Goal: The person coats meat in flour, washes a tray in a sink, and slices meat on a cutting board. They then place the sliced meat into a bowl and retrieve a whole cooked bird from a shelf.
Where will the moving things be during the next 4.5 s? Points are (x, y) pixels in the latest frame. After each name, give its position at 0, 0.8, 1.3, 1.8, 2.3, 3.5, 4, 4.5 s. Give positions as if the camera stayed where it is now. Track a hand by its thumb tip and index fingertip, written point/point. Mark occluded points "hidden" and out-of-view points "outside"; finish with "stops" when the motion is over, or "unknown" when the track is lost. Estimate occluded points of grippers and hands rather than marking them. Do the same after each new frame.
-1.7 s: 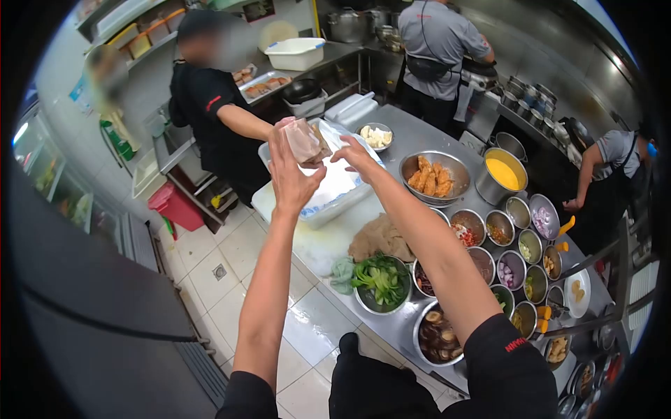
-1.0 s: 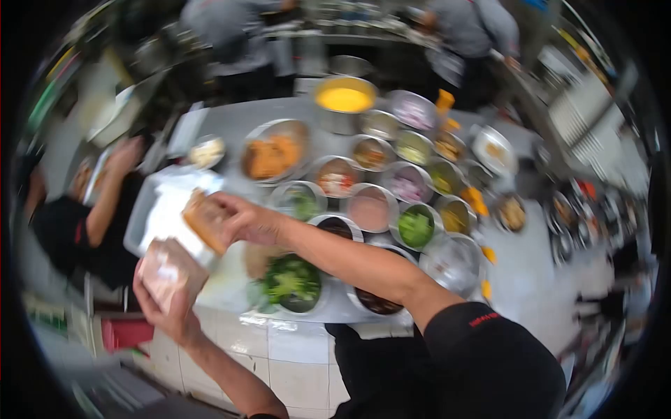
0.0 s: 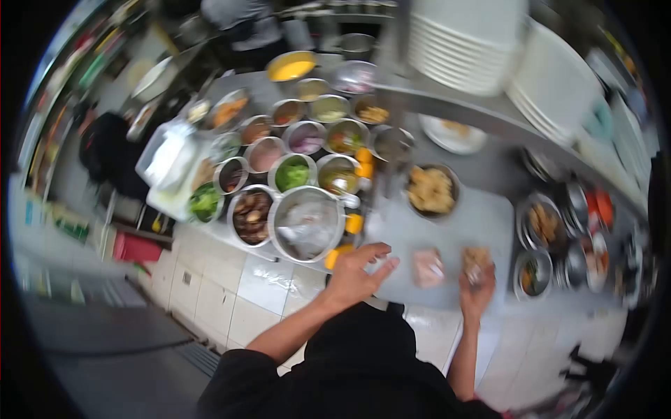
perforated steel colander: (228, 110) (229, 110) (241, 171) (418, 261) (517, 239) (317, 206) (227, 111) (255, 111)
batch of orange fried chicken wings: (228, 111) (220, 105) (242, 166) (429, 251) (527, 246) (492, 245) (489, 256) (522, 320)
small steel bowl: (571, 266) (571, 266) (576, 271) (579, 287) (516, 271) (493, 248) (489, 255) (522, 321)
left hand: (384, 254)/(374, 233) (206, 120)/(207, 121) (202, 225)/(200, 214) (362, 264)/(364, 245) (491, 245)/(486, 256) (265, 250)/(267, 244) (214, 126)/(217, 126) (340, 206)/(341, 207)
right hand: (463, 274)/(487, 259) (537, 282)/(544, 283) (582, 290)/(585, 291) (585, 303)/(577, 310) (524, 275)/(519, 285) (502, 267)/(499, 261) (492, 278)/(489, 274) (517, 340)/(515, 335)

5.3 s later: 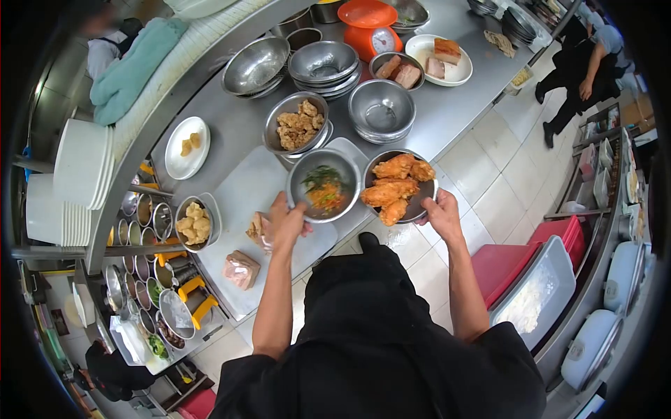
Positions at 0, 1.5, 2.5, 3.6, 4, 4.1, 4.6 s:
batch of orange fried chicken wings: (396, 185) (337, 171) stops
small steel bowl: (399, 188) (341, 173) stops
left hand: (302, 203)/(296, 197) (307, 192)/(314, 197) (195, 240)/(193, 241) (195, 267)/(201, 269) (194, 280)/(194, 277) (205, 273)/(206, 270) (250, 250)/(253, 248)
right hand: (423, 197)/(419, 198) (368, 171)/(367, 176) (391, 177)/(396, 197) (415, 173)/(416, 180) (415, 169)/(422, 155) (412, 166)/(416, 159) (401, 167)/(402, 162)

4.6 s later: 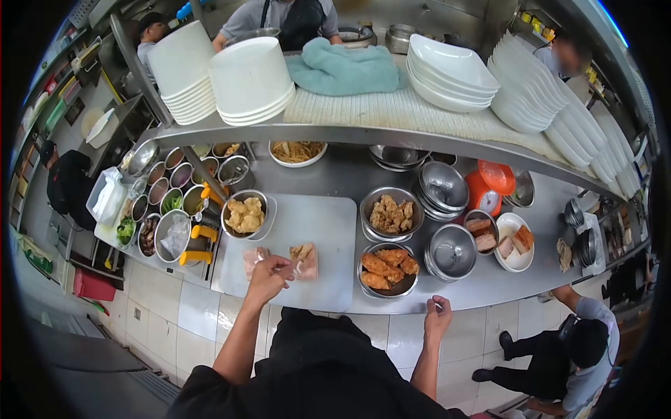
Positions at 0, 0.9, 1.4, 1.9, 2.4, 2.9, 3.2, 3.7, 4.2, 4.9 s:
white plate of stir-fried noodles: (297, 151) (297, 151) (297, 151) (298, 163) (361, 175) (522, 378) outside hidden hidden hidden
left hand: (290, 264)/(291, 264) (369, 232)/(368, 229) (318, 179)/(321, 181) (294, 153)/(299, 152) (327, 179)/(335, 170) (495, 357)/(502, 351) (530, 401)/(529, 402) outside outside (453, 367)/(452, 365)
right hand: (431, 299)/(433, 297) (401, 294)/(402, 286) (403, 294)/(403, 288) (388, 356)/(389, 354) (421, 414)/(425, 415) outside outside outside outside outside

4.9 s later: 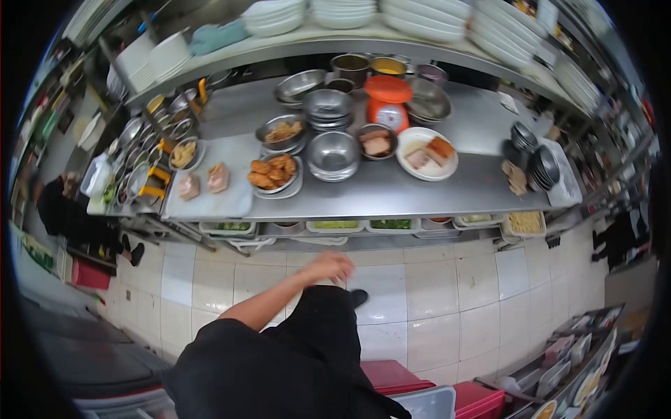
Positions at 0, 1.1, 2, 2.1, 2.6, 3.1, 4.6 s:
browned block of pork belly: (217, 177) (217, 177) (217, 177) (217, 177) (217, 177) (217, 177) (236, 152)
batch of orange fried chicken wings: (272, 172) (279, 179) hidden hidden hidden hidden (239, 101)
small steel bowl: (274, 174) (280, 183) hidden hidden hidden hidden (241, 102)
steel bowl of brown fried pieces: (282, 132) (280, 129) hidden hidden hidden hidden (213, 102)
steel bowl of pale battered pieces: (185, 153) (185, 153) (185, 153) (185, 153) (185, 151) (204, 152) (218, 126)
left hand: (349, 265)/(352, 266) (265, 149)/(270, 149) (204, 116)/(208, 116) (205, 114)/(209, 114) (184, 132)/(183, 135) (184, 149)/(188, 158) (153, 187)/(148, 185)
right hand: (435, 414)/outside (301, 203)/(303, 199) (294, 129)/(293, 128) (294, 127)/(294, 127) (206, 155)/(217, 155) (217, 150)/(219, 150) (215, 167)/(211, 141)

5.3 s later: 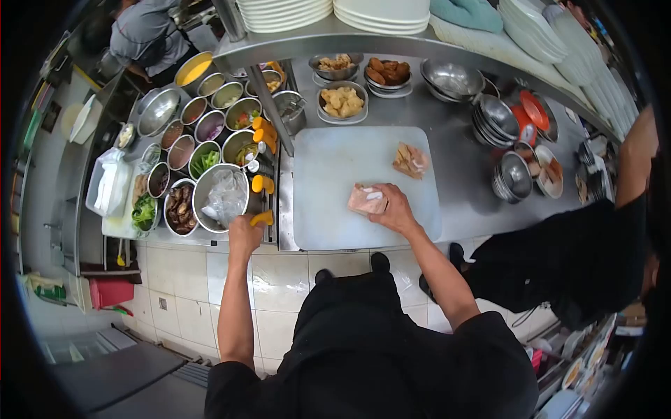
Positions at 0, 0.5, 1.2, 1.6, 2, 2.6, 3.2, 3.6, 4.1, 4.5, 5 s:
pink block of pork belly: (367, 199) (361, 204) (351, 212) (352, 208) (353, 206) (352, 206) (350, 208) (349, 205) (348, 204) (348, 204) (354, 208)
long knife with yellow handle: (259, 219) (200, 254) (325, 235) (339, 235) (332, 250) (341, 231) (339, 227) (325, 237) (328, 235) (334, 225) (342, 225)
left hand: (262, 223)/(254, 220) (153, 306)/(146, 290) (316, 260)/(307, 275) (328, 259)/(315, 283) (317, 285)/(303, 302) (333, 249)/(322, 269) (329, 244)/(319, 267) (313, 255)/(301, 282) (317, 249)/(304, 273) (321, 242)/(312, 264) (328, 245)/(315, 271)
right hand: (372, 213)/(374, 186) (364, 218)/(374, 191) (360, 217)/(367, 201) (361, 214)/(367, 200) (360, 213)/(367, 199) (361, 214)/(366, 201) (360, 214)/(366, 201) (351, 208)/(356, 197) (350, 208)/(355, 196) (350, 207)/(356, 195) (368, 216)/(374, 202)

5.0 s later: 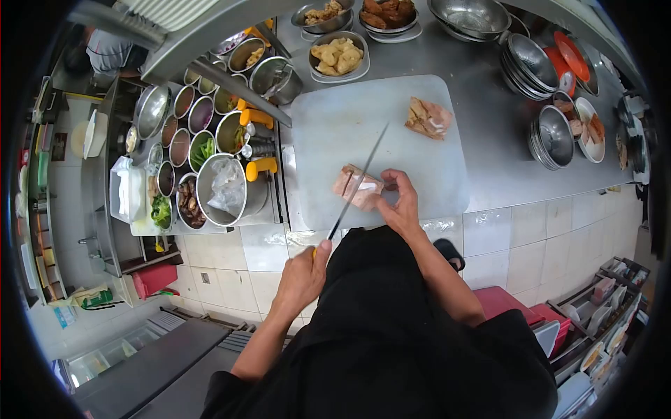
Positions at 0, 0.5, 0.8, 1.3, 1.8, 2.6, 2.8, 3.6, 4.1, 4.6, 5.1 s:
pink block of pork belly: (358, 188) (361, 186) (361, 185) (357, 169) stops
browned block of pork belly: (428, 118) (428, 118) (428, 118) (428, 118) (408, 166) (399, 188) stops
long knife with yellow handle: (345, 209) (345, 237) (352, 223) (350, 207) (355, 220) (379, 236) (391, 205) (397, 218) (396, 231) (397, 226) (405, 204)
left hand: (326, 239)/(319, 262) (327, 268)/(313, 291) (336, 254)/(321, 280) (334, 242)/(329, 261) (340, 245)/(332, 264) (364, 273)/(348, 295) (376, 235)/(362, 259) (382, 248)/(366, 272) (383, 263)/(365, 288) (385, 256)/(369, 274) (391, 229)/(378, 249)
right hand: (377, 192)/(384, 175) (377, 193)/(382, 179) (377, 191)/(383, 177) (386, 185)/(393, 170) (408, 180)/(422, 152) (412, 194)/(419, 176) (412, 194)/(419, 177) (418, 196)/(428, 182) stops

